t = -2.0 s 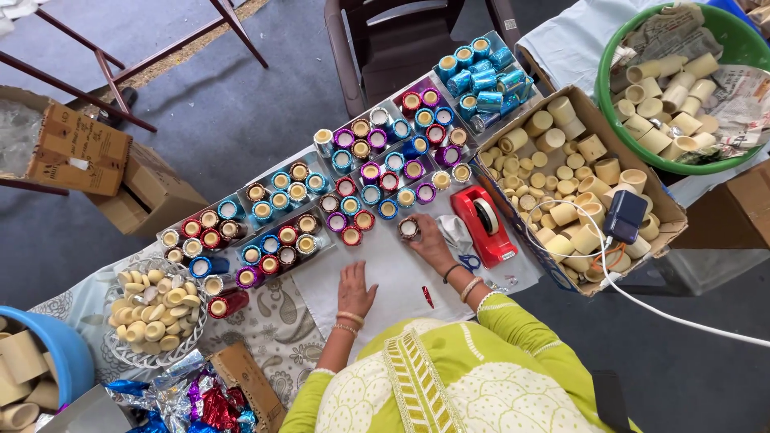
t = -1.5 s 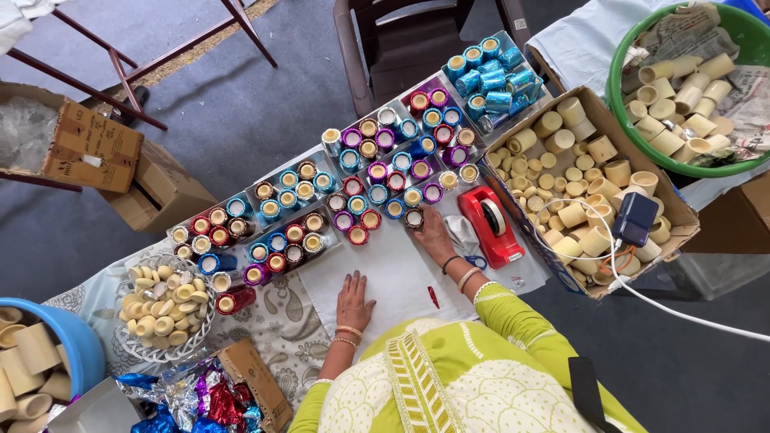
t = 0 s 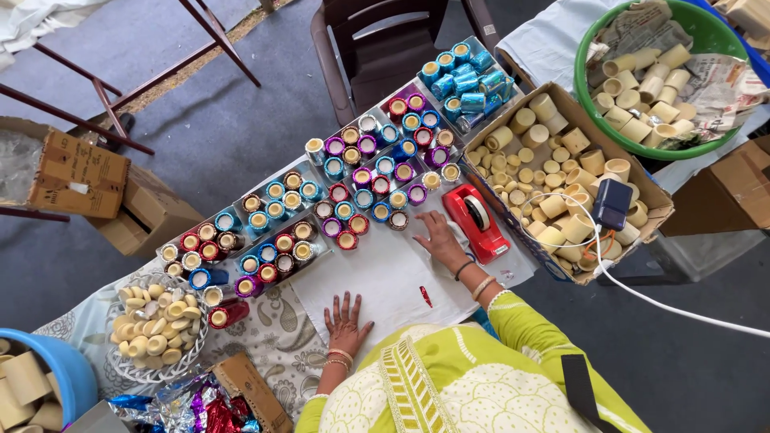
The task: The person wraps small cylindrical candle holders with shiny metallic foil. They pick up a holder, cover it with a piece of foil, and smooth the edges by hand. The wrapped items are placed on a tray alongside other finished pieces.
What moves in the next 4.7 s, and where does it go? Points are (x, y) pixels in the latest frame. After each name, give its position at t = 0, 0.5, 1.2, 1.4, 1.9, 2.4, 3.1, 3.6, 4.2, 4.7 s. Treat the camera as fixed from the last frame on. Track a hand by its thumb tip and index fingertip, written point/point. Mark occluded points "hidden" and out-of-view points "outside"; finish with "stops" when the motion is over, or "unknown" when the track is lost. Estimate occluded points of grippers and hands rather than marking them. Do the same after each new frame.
left hand: (373, 324)/(359, 294) (377, 329)/(361, 296) (378, 330)/(362, 296) (379, 329)/(362, 296) (378, 329)/(361, 295) (380, 327)/(362, 294) (374, 326)/(357, 293) (373, 325)/(356, 292) (377, 328)/(359, 295) (378, 304)/(368, 285)
right hand: (415, 238)/(416, 216) (430, 208)/(430, 192) (419, 204)/(405, 184) (413, 205)/(397, 183) (446, 171)/(445, 155) (429, 165)/(434, 147) (504, 199)/(505, 186) (521, 195)/(522, 191) (532, 187)/(534, 180) (430, 240)/(426, 221)

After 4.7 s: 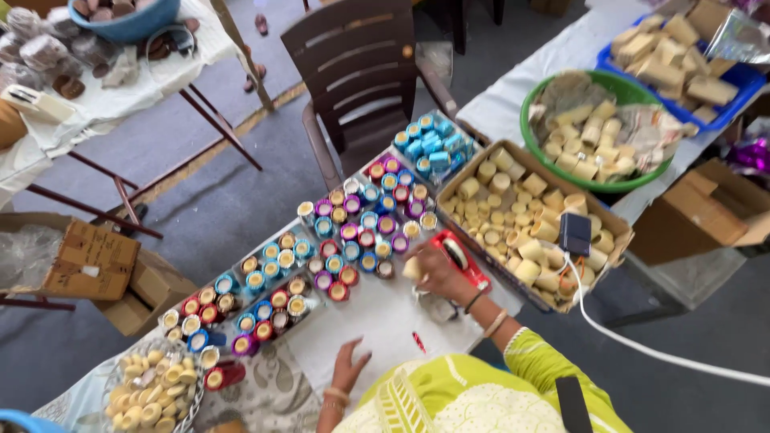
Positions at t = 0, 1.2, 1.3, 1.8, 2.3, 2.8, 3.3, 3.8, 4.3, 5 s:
bare cream candle holder: (414, 268) (366, 341) (371, 344) (367, 364) (326, 329) (353, 325) (334, 339) (309, 349) stops
white wiping cloth: (433, 303) (353, 316) (363, 317) (347, 335) (359, 305) (343, 313) (418, 286) (419, 294) (375, 321) (375, 321)
left hand: (372, 356)/(361, 337) (382, 340)/(366, 320) (386, 343)/(371, 325) (384, 355)/(384, 347) (357, 325)/(336, 313) (380, 327)/(358, 307) (354, 339)/(337, 321) (339, 366)/(318, 347) (257, 408)/(251, 402) outside
right hand: (413, 281)/(407, 262) (372, 337)/(366, 324) (377, 344)/(368, 332) (380, 348)/(372, 340) (385, 290)/(379, 281) (370, 303)/(356, 305) (446, 290)/(434, 279) (464, 294)/(444, 279) (433, 314)/(421, 302) (430, 309)/(420, 299)

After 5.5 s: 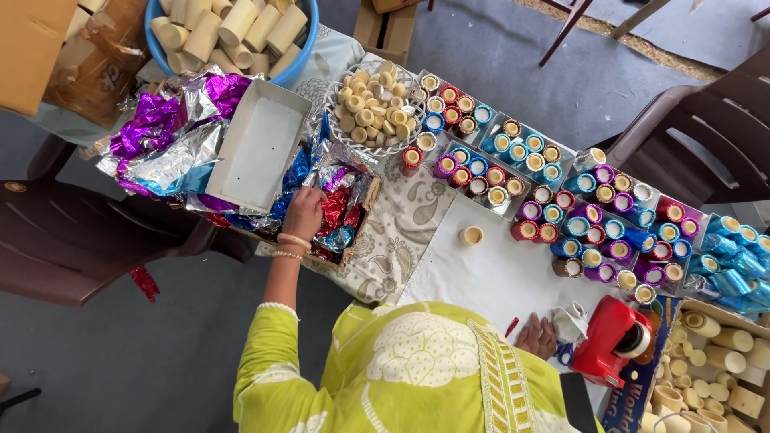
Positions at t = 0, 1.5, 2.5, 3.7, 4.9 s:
light blue foil sheet: hidden (399, 237) (462, 237) (498, 257) (352, 231)
left hand: (320, 205)/(324, 200) (388, 234)/(391, 226) (333, 249)/(325, 232) (479, 244)/(476, 236) (342, 230)/(347, 224)
right hand: (527, 326)/(534, 313) (409, 248)/(412, 214) (464, 246)/(477, 223) (513, 263)/(516, 259) (490, 262)/(488, 256)

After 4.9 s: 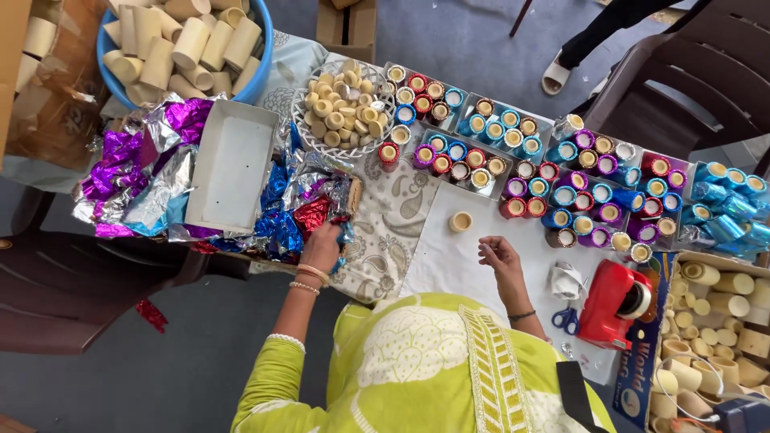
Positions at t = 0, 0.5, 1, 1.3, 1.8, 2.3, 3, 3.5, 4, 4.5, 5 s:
crumpled red foil sheet: (312, 215) (312, 215) (312, 215) (312, 215) (309, 207) (316, 209) (298, 202) stops
left hand: (334, 238)/(337, 232) (338, 231)/(339, 235) (329, 236)/(337, 229) (336, 264)/(336, 248) (311, 225)/(310, 219) (332, 228)/(340, 216) (319, 263)/(327, 249) (322, 258)/(325, 247) (317, 249)/(321, 243) (298, 230)/(301, 223) (299, 238)/(305, 232)
right hand: (484, 247)/(481, 241) (481, 252)/(477, 247) (481, 252)/(477, 247) (481, 250)/(477, 246) (480, 252)/(477, 247) (480, 251)/(476, 247) (475, 251)/(471, 247) (474, 250)/(471, 246) (474, 251)/(470, 247) (469, 251)/(465, 247) (351, 239)/(342, 218)

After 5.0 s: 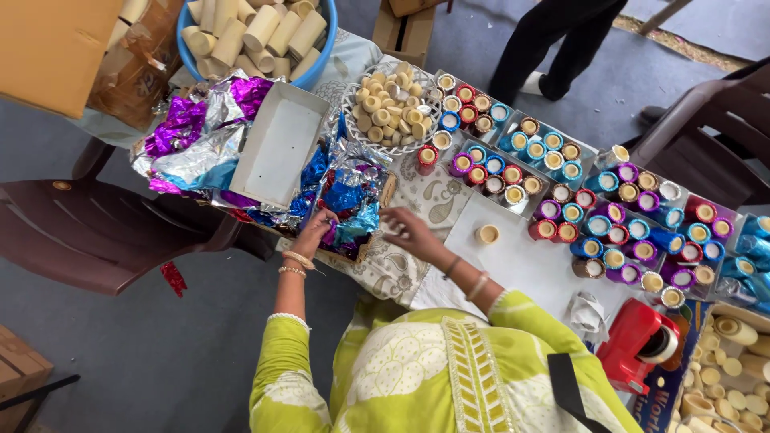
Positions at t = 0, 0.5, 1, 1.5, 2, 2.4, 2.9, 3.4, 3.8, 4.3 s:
light blue and silver foil sheet: (357, 224) (357, 196) (355, 193) (381, 197) (377, 201) (411, 187) (465, 197) (521, 246) (544, 260) (531, 256)
left hand: (330, 226)/(336, 221) (333, 236)/(334, 231) (351, 223)/(345, 213) (358, 239)/(359, 234) (364, 231)/(366, 224) (379, 233)/(371, 227) (360, 237)/(357, 223) (350, 225)/(355, 220) (357, 220)/(352, 221) (508, 266)/(539, 240)
right hand: (382, 234)/(377, 212) (380, 200)/(380, 202) (380, 203)/(378, 206) (404, 201)/(402, 209) (402, 203)/(406, 198) (436, 198)/(437, 187) (493, 215)/(496, 206) (547, 272)/(552, 263) (570, 288)/(575, 279) (569, 283)/(570, 274)

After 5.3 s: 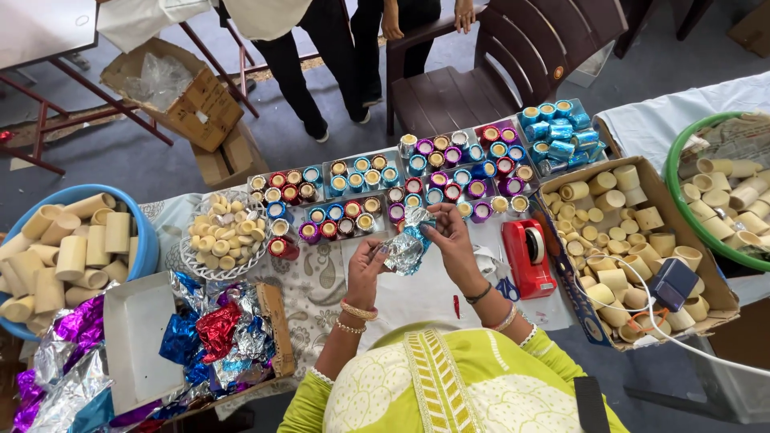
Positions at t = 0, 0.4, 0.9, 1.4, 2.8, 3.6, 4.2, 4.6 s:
light blue and silver foil sheet: (408, 244) (408, 249) (402, 268) (399, 258) (377, 244) (386, 261) (395, 255) (397, 259)
left hand: (385, 250)/(386, 246) (393, 252)/(390, 244) (392, 258)/(390, 250) (389, 258)/(385, 252) (339, 246)/(340, 246) (348, 250)/(347, 253) (354, 251)/(354, 258) (349, 263)/(344, 256)
right hand: (425, 228)/(430, 209) (414, 235)/(418, 216) (404, 256)/(403, 247) (404, 259)/(404, 249) (401, 255)/(396, 254) (410, 266)/(405, 236) (428, 235)/(423, 239) (432, 238)/(428, 242)

